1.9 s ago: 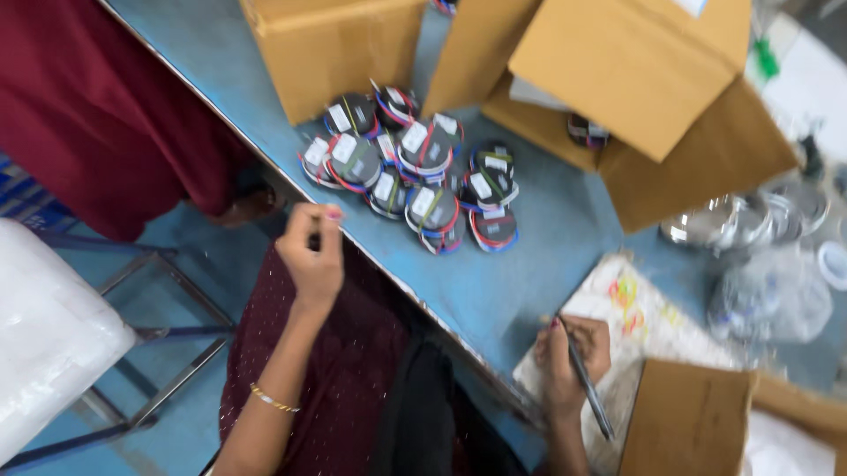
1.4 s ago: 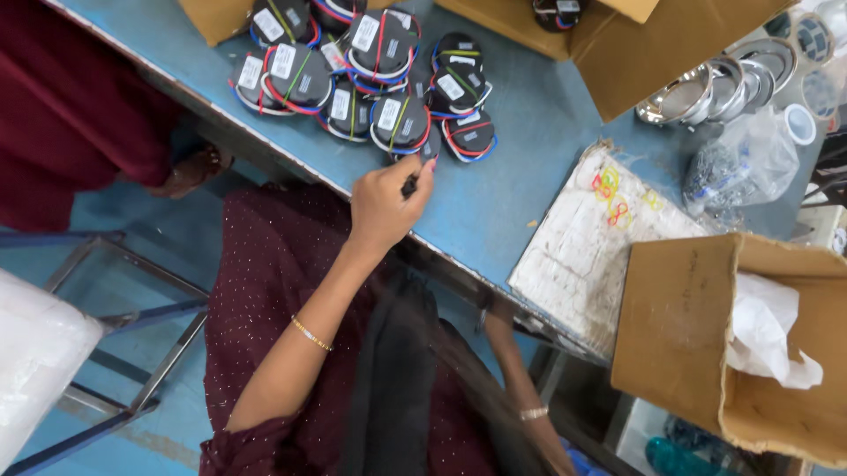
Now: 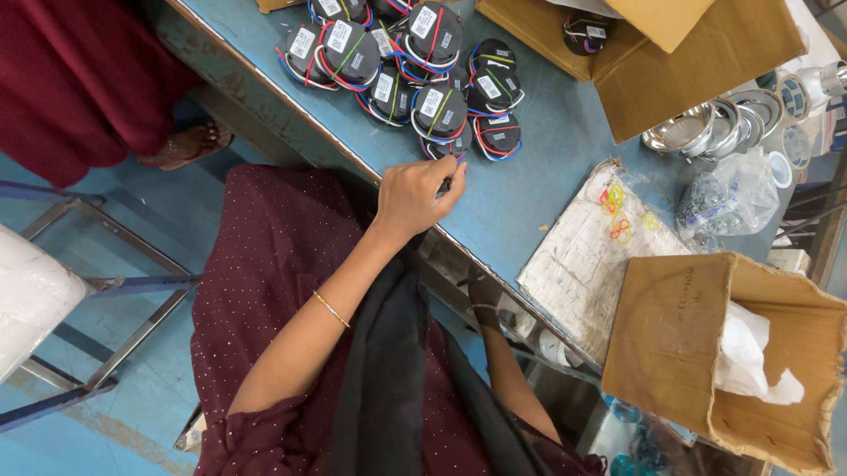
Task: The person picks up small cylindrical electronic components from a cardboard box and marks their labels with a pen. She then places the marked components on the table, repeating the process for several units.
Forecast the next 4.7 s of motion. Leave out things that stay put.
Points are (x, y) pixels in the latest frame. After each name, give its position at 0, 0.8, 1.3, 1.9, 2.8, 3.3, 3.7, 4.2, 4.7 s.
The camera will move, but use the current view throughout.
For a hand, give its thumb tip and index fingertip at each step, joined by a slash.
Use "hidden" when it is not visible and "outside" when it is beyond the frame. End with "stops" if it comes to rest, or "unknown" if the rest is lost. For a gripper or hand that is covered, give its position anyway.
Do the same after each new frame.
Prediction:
black marker pen: hidden hidden hidden hidden (469, 333) (451, 322) (436, 312) (589, 330) (610, 321)
left hand: (464, 167)/(442, 180) (463, 163)/(444, 176) (461, 164)/(442, 179) (462, 167)/(443, 182) (467, 170)/(439, 185) (465, 165)/(436, 181) (462, 172)/(438, 182) (444, 152)/(451, 172) (566, 68)/(565, 56)
right hand: (470, 258)/(473, 267) (464, 259)/(470, 267) (450, 265)/(453, 266) (460, 262)/(471, 262) (437, 302)/(442, 300) (451, 256)/(461, 254) (408, 288)/(419, 287) (570, 284)/(560, 293) (604, 274)/(587, 285)

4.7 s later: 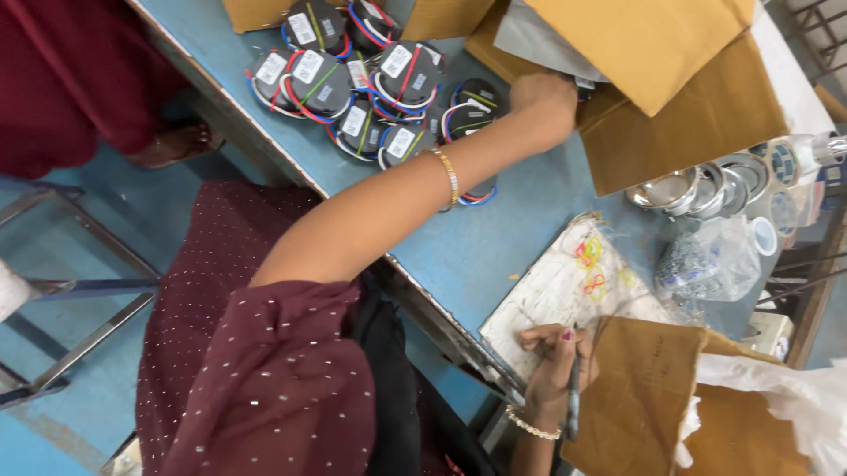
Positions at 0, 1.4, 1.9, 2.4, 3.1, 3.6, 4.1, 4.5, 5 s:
black marker pen: (573, 383) (576, 386) (602, 389) (554, 375) (528, 357) (522, 362) stops
small black cylindrical component with white label: (584, 87) (586, 110) (526, 278) (477, 306) stops
left hand: (554, 114)/(554, 102) (573, 132)/(572, 83) (495, 295)/(531, 256) (465, 346)/(487, 287) (458, 336)/(481, 292) stops
right hand: (571, 333)/(554, 341) (566, 330)/(549, 344) (613, 350)/(583, 330) (508, 316)/(507, 310) (481, 317)/(491, 319) (479, 318)/(490, 321) (480, 317)/(491, 319) (481, 314)/(492, 317) (481, 310)/(493, 316)

